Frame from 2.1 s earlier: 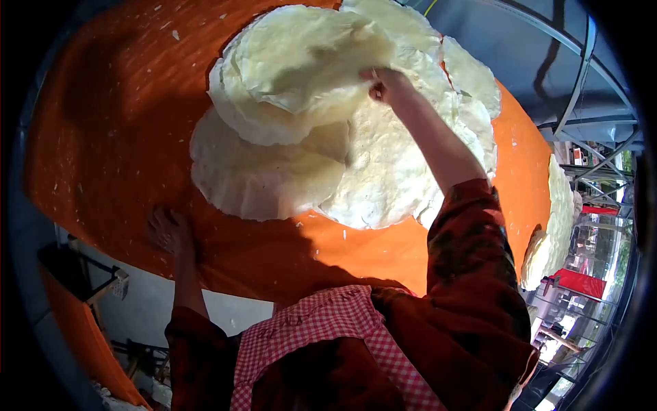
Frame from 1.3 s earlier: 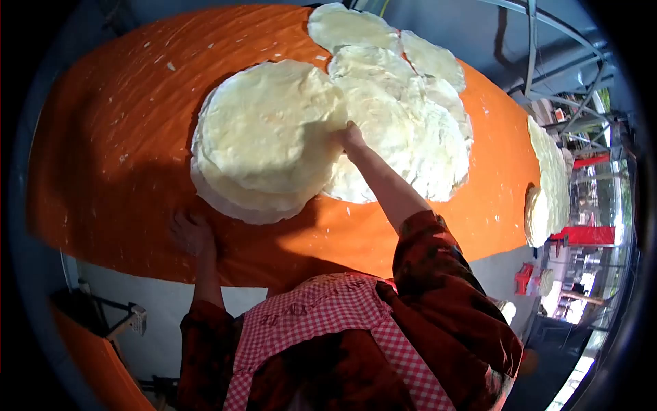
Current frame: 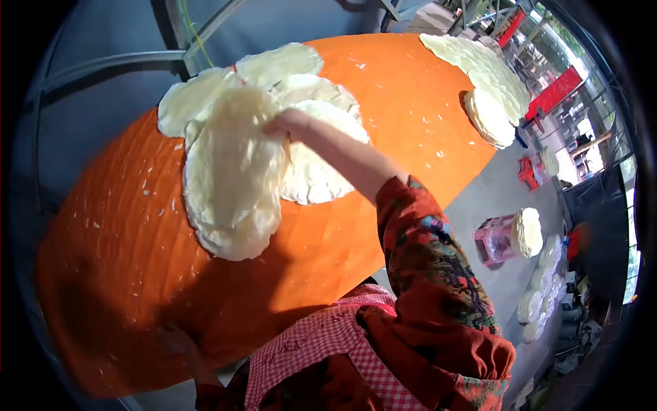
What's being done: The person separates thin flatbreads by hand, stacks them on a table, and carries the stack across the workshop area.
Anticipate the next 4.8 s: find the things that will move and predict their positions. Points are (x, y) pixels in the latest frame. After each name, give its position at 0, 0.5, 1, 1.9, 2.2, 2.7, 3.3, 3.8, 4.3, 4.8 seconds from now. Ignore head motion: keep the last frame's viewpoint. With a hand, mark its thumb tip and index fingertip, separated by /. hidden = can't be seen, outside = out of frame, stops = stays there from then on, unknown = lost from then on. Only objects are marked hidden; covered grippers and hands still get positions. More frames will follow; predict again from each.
stack of thin flatbreads: (234, 164) (410, 118) (409, 129) stops
bunch of thin flatbreads: (228, 127) (228, 127) (228, 127) (204, 115) (209, 101) (278, 79) (297, 71) (308, 158) (308, 134) (303, 125)
left hand: (167, 320)/(160, 321) (299, 246)/(294, 242) (234, 204)/(227, 206) (231, 210)/(223, 213) stops
right hand: (262, 128)/(263, 124) (440, 150)/(435, 146) (327, 105)/(325, 109) (231, 83)/(238, 79) (226, 63)/(231, 62) (306, 57)/(311, 60) (320, 10)/(316, 14) (326, 117)/(328, 104) (312, 96)/(311, 95) (332, 91)/(333, 90)

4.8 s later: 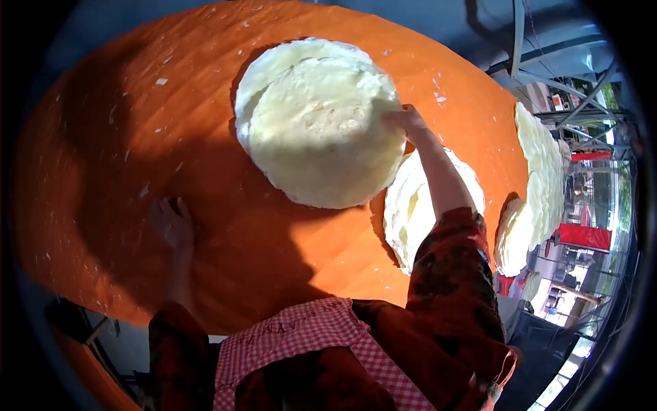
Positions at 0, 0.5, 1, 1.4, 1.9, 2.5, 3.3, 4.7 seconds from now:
bunch of thin flatbreads: (323, 128) (279, 158) (239, 244) (229, 261) (232, 253) (200, 321) (259, 271) (247, 262)
left hand: (176, 200)/(166, 200) (176, 204)/(167, 204) (182, 274)/(203, 257) (178, 280)/(206, 264) (216, 291)/(211, 276) (168, 279)/(199, 259) (210, 276)/(232, 265) (197, 288)/(197, 284)
right hand: (384, 114)/(387, 110) outside (307, 297)/(307, 292) (242, 306)/(235, 292) (243, 282)/(244, 271) (274, 330)/(249, 329) (238, 309)/(240, 277) (261, 313)/(261, 304)

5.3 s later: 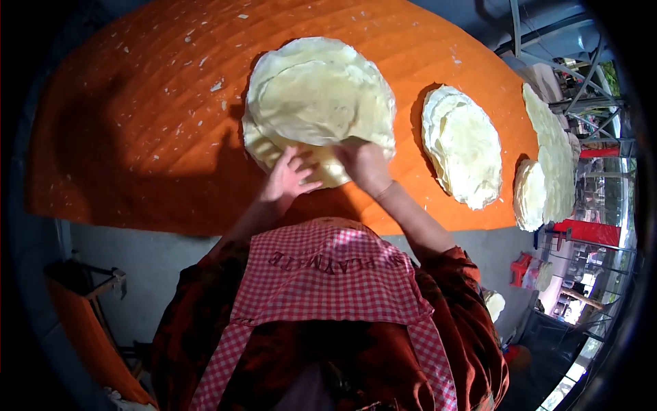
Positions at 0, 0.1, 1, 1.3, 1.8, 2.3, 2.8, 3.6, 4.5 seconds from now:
bunch of thin flatbreads: (320, 101) (317, 117) (311, 121) (313, 121) (316, 110) (310, 116) (304, 117) (311, 58) (387, 87)
left hand: (286, 151)/(304, 151) (269, 149)/(302, 144) (285, 182)/(291, 181) (295, 176)/(296, 177) (285, 183)/(286, 181) (283, 182)/(285, 179) (286, 181)/(290, 175) (253, 158)/(257, 150) (300, 155)/(327, 167)
right hand: (336, 156)/(338, 154) (309, 179)/(309, 167) (311, 197)/(305, 170) (306, 187)/(302, 164) (365, 63)/(359, 68) (356, 31)/(348, 28) (313, 177)/(312, 171) (393, 18)/(386, 16) (467, 85)/(448, 73)

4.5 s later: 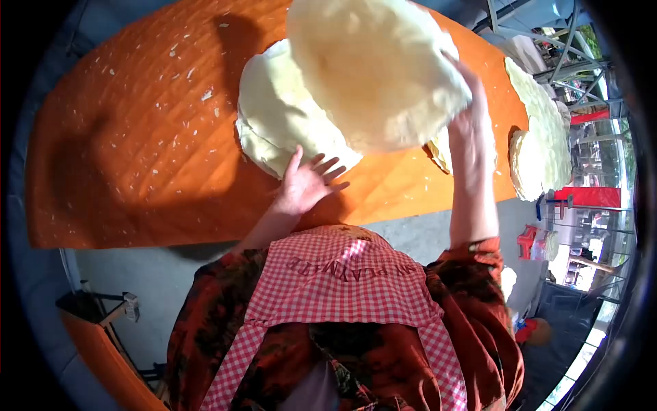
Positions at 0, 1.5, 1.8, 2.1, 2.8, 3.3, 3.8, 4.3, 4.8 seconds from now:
bunch of thin flatbreads: (375, 72) (367, 185) (416, 113) (505, 101) (531, 167) (577, 166) (540, 249) (539, 297) (499, 289)
left hand: (298, 148)/(326, 156) (301, 128)/(305, 122) (394, 50)/(386, 49) (497, 69)/(479, 53) (547, 129)/(540, 126) (582, 146)/(580, 139) (562, 231)/(560, 230) (551, 281)/(552, 280) (510, 274)/(510, 273)
right hand: (448, 60)/(430, 51) (445, 175)/(436, 169) (485, 123)/(478, 119) (548, 131)/(544, 124) (558, 183)/(554, 179) (590, 189)/(589, 185) (542, 273)/(541, 271) (538, 318)/(538, 318) (495, 305)/(492, 305)

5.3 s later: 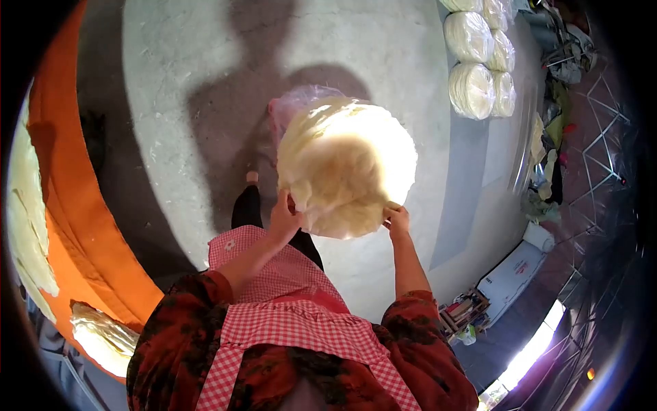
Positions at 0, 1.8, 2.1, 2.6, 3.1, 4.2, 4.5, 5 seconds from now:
left hand: (302, 207)/(293, 196) (260, 306)/(249, 297) (265, 362)/(260, 359) (259, 407)/(257, 406) outside outside outside outside
right hand: (385, 210)/(387, 204) (370, 183)/(374, 161) (274, 316)/(275, 309) outside outside outside outside outside

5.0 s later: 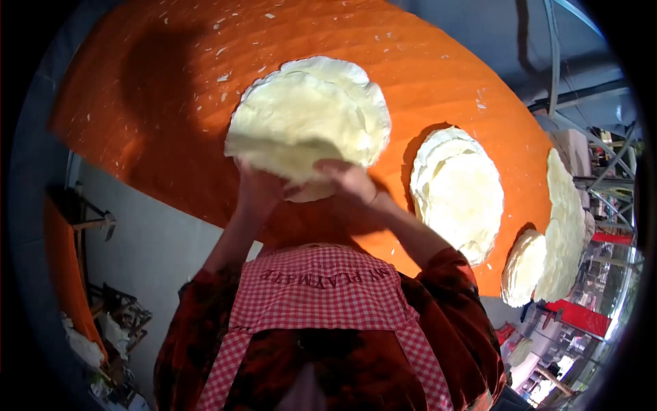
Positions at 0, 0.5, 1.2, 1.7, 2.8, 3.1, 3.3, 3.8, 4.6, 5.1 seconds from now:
pile of thin flatbreads: (306, 125) (282, 108) (289, 124) (309, 121) (299, 129) (295, 126) (292, 128) (290, 126) (293, 129) (305, 126)
left hand: (239, 148)/(278, 137) (231, 149)/(269, 134) (245, 161)/(267, 153) (262, 169)/(265, 166) (258, 168)/(258, 163) (242, 168)/(250, 163) (246, 171)/(253, 168) (251, 169)/(260, 166) (240, 153)/(246, 151) (267, 167)/(273, 168)
right hand: (325, 173)/(318, 161) (246, 163)/(250, 131) (289, 171)/(284, 159) (340, 50)/(342, 47) outside (292, 152)/(287, 149) (271, 156)/(265, 148) (260, 192)/(254, 168) (305, 124)/(308, 120) (326, 161)/(317, 151)

